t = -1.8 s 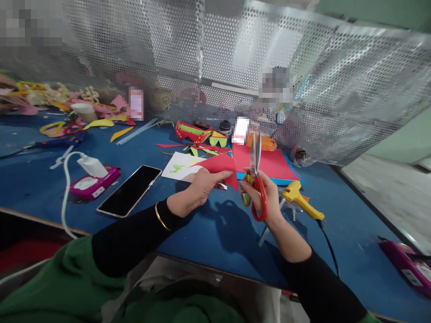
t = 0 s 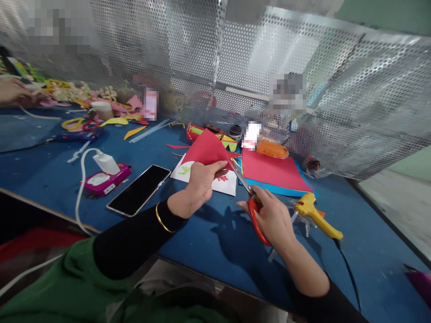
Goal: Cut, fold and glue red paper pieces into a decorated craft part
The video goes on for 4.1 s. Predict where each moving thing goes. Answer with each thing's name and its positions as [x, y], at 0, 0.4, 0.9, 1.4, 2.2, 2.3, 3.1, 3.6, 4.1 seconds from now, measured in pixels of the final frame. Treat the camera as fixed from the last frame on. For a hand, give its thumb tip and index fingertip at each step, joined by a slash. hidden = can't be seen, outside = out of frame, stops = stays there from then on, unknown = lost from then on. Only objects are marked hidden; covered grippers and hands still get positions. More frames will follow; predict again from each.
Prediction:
red paper triangle: [208, 150] [211, 154] [231, 172] [236, 175] [210, 154] [208, 153] [218, 160] stops
scissors with red and yellow handles: [251, 194] [250, 192] [266, 190] [270, 192] [253, 190] stops
left hand: [228, 161]/[225, 162] [229, 164]/[226, 164] [249, 185]/[242, 187] [255, 191]/[250, 188] [233, 165]/[232, 165] [233, 166]/[232, 167] [236, 167]/[235, 167] stops
right hand: [239, 198]/[246, 192] [240, 197]/[247, 192] [248, 193]/[258, 183] [253, 194]/[257, 184] [245, 198]/[251, 186] [246, 197]/[250, 187] [248, 196]/[250, 188] [248, 196]/[249, 189] [247, 196]/[250, 192]

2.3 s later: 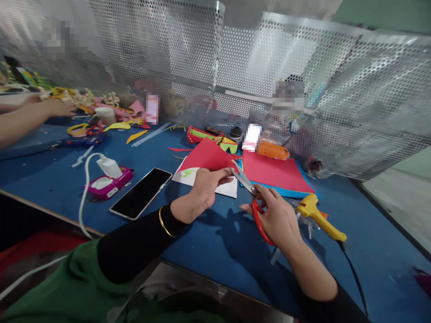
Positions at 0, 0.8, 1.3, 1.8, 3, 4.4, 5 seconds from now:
red paper triangle: [209, 155] [218, 163] [219, 162] [217, 161] [209, 154] [214, 161] [218, 164]
left hand: [233, 168]/[232, 169] [236, 169]/[236, 169] [236, 170]/[236, 169] [238, 170]/[235, 169] [228, 164]/[225, 162] [233, 171]/[230, 170] [236, 173]/[232, 173]
right hand: [247, 199]/[251, 189] [249, 198]/[251, 190] [249, 198]/[251, 191] [248, 198]/[251, 193] [248, 199]/[252, 192] [245, 201]/[252, 193] [245, 199]/[252, 198]

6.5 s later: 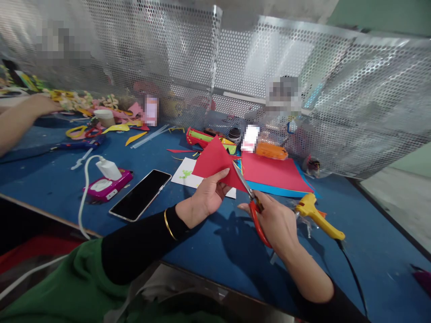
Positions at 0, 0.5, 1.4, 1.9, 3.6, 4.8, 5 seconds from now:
red paper triangle: [216, 159] [216, 160] [219, 162] [223, 163] [244, 213] [225, 186] [222, 183]
scissors with red and yellow handles: [253, 197] [253, 196] [254, 196] [268, 189] hidden [280, 194] [272, 197]
left hand: [230, 169]/[226, 167] [231, 171]/[228, 167] [233, 173]/[230, 169] [237, 175]/[232, 172] [246, 185]/[241, 186] [228, 175]/[224, 168] [225, 172]/[223, 165]
right hand: [244, 199]/[251, 198] [243, 199]/[251, 193] [243, 199]/[251, 198] [252, 193]/[255, 186] unknown

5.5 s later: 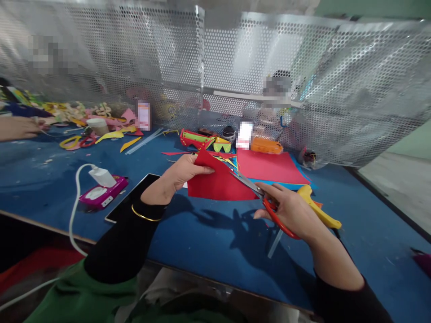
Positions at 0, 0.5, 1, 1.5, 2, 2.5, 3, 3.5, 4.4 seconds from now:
red paper triangle: [215, 181] [218, 183] [219, 186] [219, 184] [221, 184] [225, 181] [221, 181] [201, 154] [200, 155]
scissors with red and yellow handles: [261, 193] [259, 194] [258, 195] [257, 193] [268, 185] [280, 180] [288, 181] [282, 176] [262, 173]
left hand: [217, 172]/[216, 165] [219, 174]/[219, 168] [221, 175]/[220, 169] [220, 175]/[219, 169] [221, 174]/[218, 169] [224, 171]/[221, 167] [218, 167]/[217, 166] [193, 148]/[193, 147] [191, 146]/[191, 143]
right hand: [252, 208]/[254, 186] [248, 208]/[251, 187] [247, 209]/[251, 187] [247, 206]/[252, 186] [254, 194]/[261, 180] [266, 181]/[269, 175] [271, 181]/[275, 177] [265, 175]/[269, 172] [252, 174]/[252, 171]

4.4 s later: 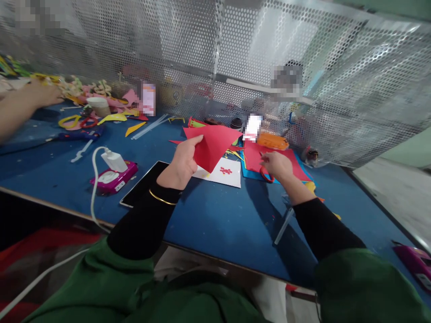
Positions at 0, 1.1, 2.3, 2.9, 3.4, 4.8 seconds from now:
red paper triangle: [213, 144] [213, 146] [226, 211] [230, 211] [230, 209] [229, 208]
left hand: [205, 135]/[204, 132] [204, 136]/[205, 137] [212, 212]/[213, 201] [220, 237]/[217, 224] [213, 228]/[211, 231] [209, 217]/[211, 219]
right hand: [258, 167]/[258, 165] [245, 144]/[247, 138] [243, 241]/[238, 219] [248, 234]/[242, 228] [242, 231]/[242, 235] [239, 219]/[250, 231]

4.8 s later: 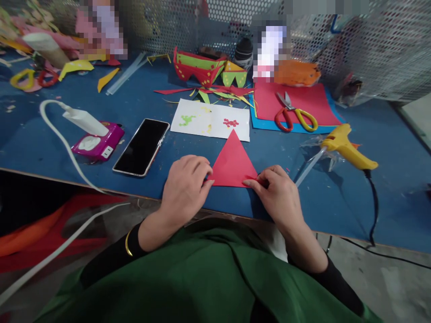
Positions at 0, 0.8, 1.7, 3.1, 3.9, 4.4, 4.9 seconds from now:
red paper triangle: [233, 165] [234, 163] [234, 166] [234, 166] [233, 155] [265, 114] [243, 115]
left hand: [211, 177]/[213, 178] [247, 215]/[246, 185] [217, 207]/[212, 176] [210, 187]/[208, 175] [222, 154]/[220, 164] [288, 102]/[271, 99] [257, 108]/[253, 110]
right hand: [245, 176]/[257, 186] [265, 179]/[271, 186] [236, 216]/[248, 185] [256, 207]/[257, 188] [260, 172]/[251, 168] [305, 100]/[294, 113] [281, 96]/[280, 105]

